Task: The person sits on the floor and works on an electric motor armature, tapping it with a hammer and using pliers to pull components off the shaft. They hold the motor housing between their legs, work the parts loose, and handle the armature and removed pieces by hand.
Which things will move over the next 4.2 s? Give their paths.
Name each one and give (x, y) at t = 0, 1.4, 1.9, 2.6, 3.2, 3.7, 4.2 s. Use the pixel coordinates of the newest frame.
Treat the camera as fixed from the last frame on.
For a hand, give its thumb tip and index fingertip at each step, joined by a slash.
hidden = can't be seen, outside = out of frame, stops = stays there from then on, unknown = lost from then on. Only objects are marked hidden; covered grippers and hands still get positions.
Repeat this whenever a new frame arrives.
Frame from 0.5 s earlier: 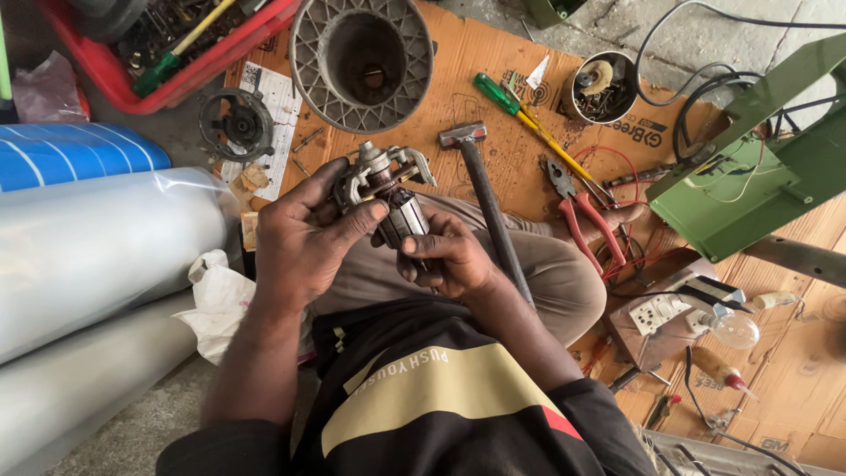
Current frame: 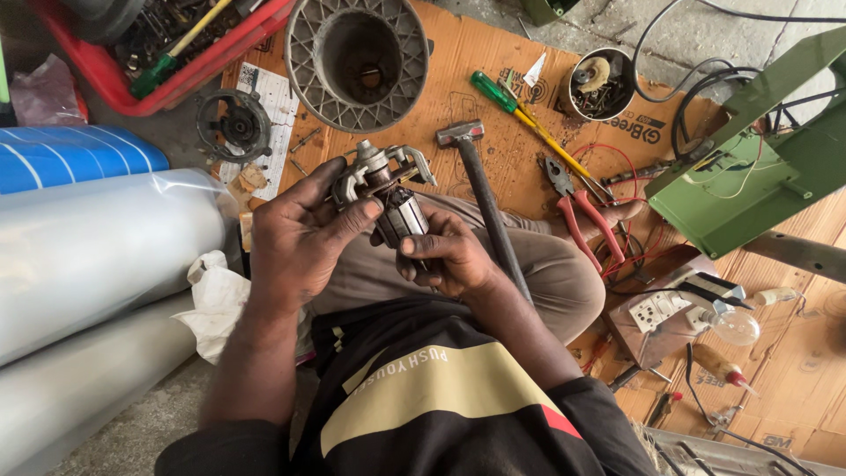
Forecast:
motor armature with metal bracket: (389, 198) (418, 211) (597, 178) (561, 156) (510, 142) stops
hammer with dark handle: (489, 208) (489, 208) (489, 208) (489, 208) (488, 210) (490, 250) (210, 77)
small tan matchbox: (246, 231) (246, 231) (246, 231) (241, 221) (222, 228) (206, 216) (221, 232)
left hand: (368, 205)/(356, 160) (386, 240)/(371, 174) (216, 189)/(209, 179) (251, 214)/(243, 226) (221, 214)/(214, 205) (198, 211)/(197, 198) (206, 230)/(210, 213)
right hand: (408, 245)/(391, 222) (410, 257)/(407, 209) (573, 218)/(575, 176) (552, 185)/(559, 174) (494, 194)/(503, 186) (531, 269)/(515, 248) (279, 140)/(287, 132)

